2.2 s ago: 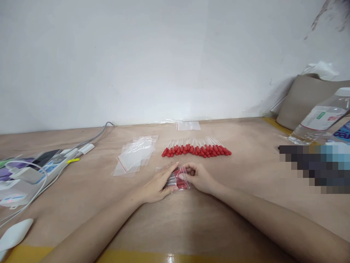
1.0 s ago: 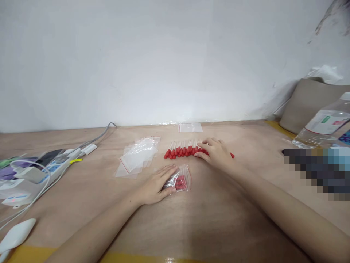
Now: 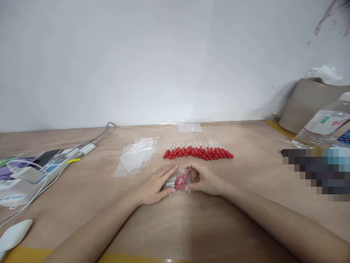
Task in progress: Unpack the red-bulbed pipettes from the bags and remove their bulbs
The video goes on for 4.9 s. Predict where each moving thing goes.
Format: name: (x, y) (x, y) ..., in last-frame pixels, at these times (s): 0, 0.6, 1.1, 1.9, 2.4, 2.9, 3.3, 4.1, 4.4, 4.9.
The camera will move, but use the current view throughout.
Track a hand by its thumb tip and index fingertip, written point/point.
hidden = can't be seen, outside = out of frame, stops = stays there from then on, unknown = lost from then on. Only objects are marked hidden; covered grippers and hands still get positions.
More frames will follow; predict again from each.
clear zip bag: (178, 181) (177, 182) (179, 184) hidden hidden (180, 182) (180, 185) (174, 191) (170, 187) (159, 175)
bunch of red-bulbed pipettes: (178, 180) (184, 179) (194, 170) (171, 149) hidden hidden hidden hidden hidden hidden
red-bulbed pipette: hidden hidden (175, 187) (175, 187) (175, 187) (181, 186) (194, 177) (195, 147) hidden hidden
right hand: (187, 191)/(184, 172) (187, 187)/(185, 182) (198, 163)/(194, 162) (171, 146)/(167, 147) (185, 151)/(183, 145) (187, 189)/(184, 187) (201, 177)/(200, 176) (190, 145)/(193, 147) (199, 164)/(199, 164) (209, 182)/(203, 178)

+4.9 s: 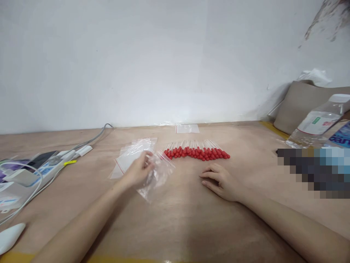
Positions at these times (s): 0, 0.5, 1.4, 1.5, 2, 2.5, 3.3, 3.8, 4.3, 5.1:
clear zip bag: (155, 176) (129, 158) (123, 163) stops
red pipette bulb: hidden (162, 157) (164, 155) (165, 154) (162, 153) (177, 166) (179, 171) (180, 172) (168, 167) (153, 161)
clear glass pipette tube: hidden hidden (169, 147) (171, 145) (172, 143) (185, 167) (185, 172) (185, 172) (189, 169) (188, 166)
left hand: (153, 164)/(151, 159) (137, 156)/(139, 149) (166, 153)/(165, 153) (167, 153)/(165, 155) (161, 156)/(161, 153) (173, 169)/(178, 166) (181, 171)/(181, 172) (184, 174)/(186, 173) (175, 171)/(178, 173) (155, 162)/(154, 154)
right hand: (205, 183)/(200, 179) (205, 181)/(199, 178) (205, 181)/(197, 175) (205, 181)/(197, 175) (206, 177)/(201, 165) (186, 169)/(184, 164) (188, 172)/(188, 174) (187, 173)/(187, 175) (193, 171)/(192, 172) (185, 174)/(187, 170)

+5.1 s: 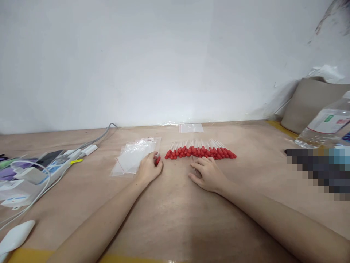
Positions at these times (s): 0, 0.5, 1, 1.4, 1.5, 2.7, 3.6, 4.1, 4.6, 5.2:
red pipette bulb: hidden (168, 154) (168, 153) (177, 159) (182, 163) (186, 172) (153, 154) (158, 158) stops
clear glass pipette tube: hidden hidden (174, 146) (192, 156) (194, 163) (191, 172) (200, 162) (197, 168) stops
left hand: (160, 161)/(159, 153) (167, 156)/(165, 155) (168, 152)/(166, 154) (173, 162)/(173, 158) (177, 166)/(178, 161) (188, 172)/(188, 175) (155, 153)/(156, 148) (157, 153)/(157, 151) (157, 153)/(158, 152) (167, 151)/(163, 157)
right hand: (191, 173)/(192, 169) (192, 176)/(193, 166) (200, 166)/(201, 166) (200, 165)/(200, 149) (198, 169)/(196, 153) (195, 173)/(199, 176) (207, 166)/(202, 165) (195, 177)/(195, 168) (197, 185)/(191, 170) (192, 180)/(188, 164)

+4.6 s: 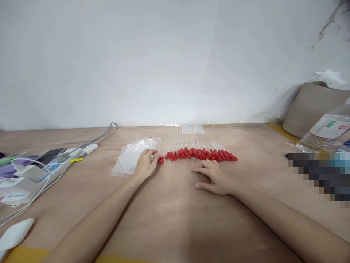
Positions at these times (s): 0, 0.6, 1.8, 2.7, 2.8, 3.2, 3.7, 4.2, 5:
red pipette bulb: (167, 156) (167, 156) (184, 170) (185, 177) (185, 179) (173, 165) (150, 154) (154, 156) (154, 157)
clear glass pipette tube: hidden (173, 148) (191, 171) (191, 178) (189, 179) (195, 167) stops
left hand: (158, 154)/(159, 153) (168, 152)/(164, 157) (186, 173)/(188, 167) (185, 178)/(186, 181) (185, 178)/(185, 182) (173, 166)/(175, 171) (155, 153)/(155, 149) (157, 152)/(157, 156) (173, 151)/(171, 154)
right hand: (197, 187)/(191, 171) (193, 182)/(189, 166) (195, 172)/(194, 172) (197, 180)/(193, 179) (197, 181)/(192, 179) (204, 173)/(198, 168) (204, 164)/(203, 168) (195, 175)/(196, 169) (195, 175)/(196, 156)

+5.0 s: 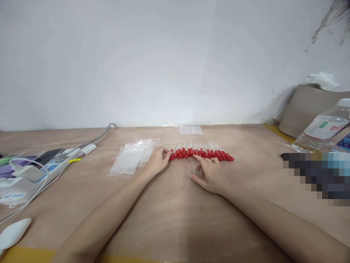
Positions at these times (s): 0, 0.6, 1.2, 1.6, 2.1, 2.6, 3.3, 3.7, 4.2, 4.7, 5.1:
red pipette bulb: (170, 154) (178, 168) (184, 171) (183, 174) (181, 177) (150, 151) (155, 157) hidden hidden hidden hidden
clear glass pipette tube: (176, 146) (189, 169) (189, 171) (189, 175) (188, 177) (198, 162) (194, 168) hidden hidden hidden hidden
left hand: (170, 152)/(168, 155) (175, 169)/(176, 168) (186, 174)/(187, 171) (184, 174)/(184, 176) (181, 176)/(180, 180) (154, 151)/(155, 145) (161, 154)/(161, 153) (170, 160)/(173, 155) (171, 159)/(172, 154) (166, 158)/(170, 157) (162, 159)/(163, 153)
right hand: (192, 175)/(193, 156) (194, 171)/(192, 162) (193, 172)/(191, 172) (194, 175)/(192, 175) (198, 178)/(191, 178) (204, 167)/(200, 166) (191, 175)/(192, 167) (186, 186)/(181, 169) (181, 186)/(180, 166) (192, 172)/(190, 164) (197, 168)/(197, 154)

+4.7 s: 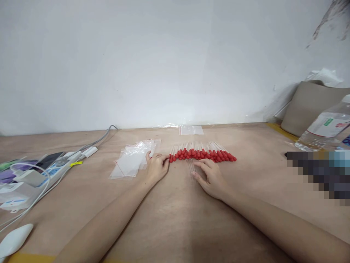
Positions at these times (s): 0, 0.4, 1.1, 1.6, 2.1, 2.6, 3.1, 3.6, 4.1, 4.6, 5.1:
red pipette bulb: (168, 156) (166, 155) (181, 173) (183, 176) (184, 178) (166, 169) (152, 156) (153, 159) hidden hidden hidden
clear glass pipette tube: (173, 149) (175, 149) (189, 173) (189, 176) (189, 178) (198, 166) (198, 167) (196, 170) hidden hidden hidden
red pipette bulb: hidden hidden hidden hidden hidden (171, 160) (171, 160) (171, 160) (171, 159) (167, 157) (184, 171)
clear glass pipette tube: hidden hidden hidden hidden hidden (176, 150) (176, 150) (176, 150) (177, 150) (177, 149) (193, 171)
left hand: (167, 160)/(171, 158) (163, 161)/(164, 155) (182, 178)/(185, 168) (185, 177)/(185, 177) (184, 178)/(183, 181) (167, 169)/(169, 172) (155, 155)/(154, 152) (159, 157)/(158, 155) (172, 162)/(170, 161) (165, 162)/(166, 160) (179, 174)/(181, 172)
right hand: (194, 173)/(192, 165) (199, 169)/(199, 155) (193, 174)/(192, 174) (194, 177)/(193, 177) (195, 179)/(194, 179) (205, 169)/(201, 167) (204, 166)/(201, 168) (196, 174)/(196, 169) (193, 178)/(194, 171) (200, 168)/(201, 155) (197, 172)/(193, 167)

